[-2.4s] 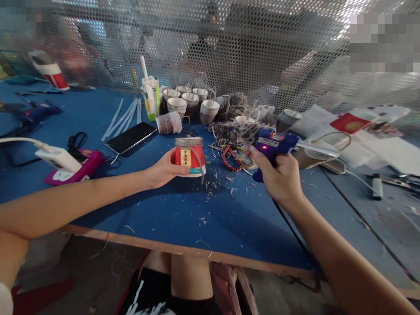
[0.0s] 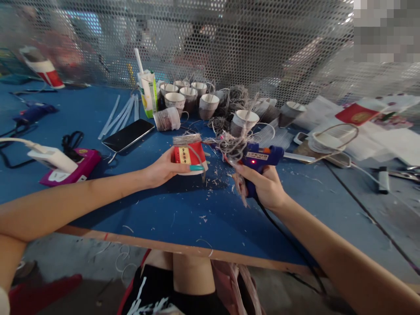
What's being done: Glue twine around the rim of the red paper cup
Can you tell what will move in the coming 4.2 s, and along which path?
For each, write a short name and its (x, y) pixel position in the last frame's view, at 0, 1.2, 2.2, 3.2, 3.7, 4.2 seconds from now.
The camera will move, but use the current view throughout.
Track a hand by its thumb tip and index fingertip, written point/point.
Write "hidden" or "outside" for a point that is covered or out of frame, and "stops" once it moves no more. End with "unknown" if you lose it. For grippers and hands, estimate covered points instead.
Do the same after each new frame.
blue hot glue gun: (259, 161) (241, 160) stops
loose grey twine: (227, 144) hidden (218, 151) stops
left hand: (195, 168)/(198, 151) (199, 172)/(193, 147) (200, 177)/(198, 148) (203, 173)/(193, 152) (199, 170)/(193, 150) (201, 182)/(201, 154)

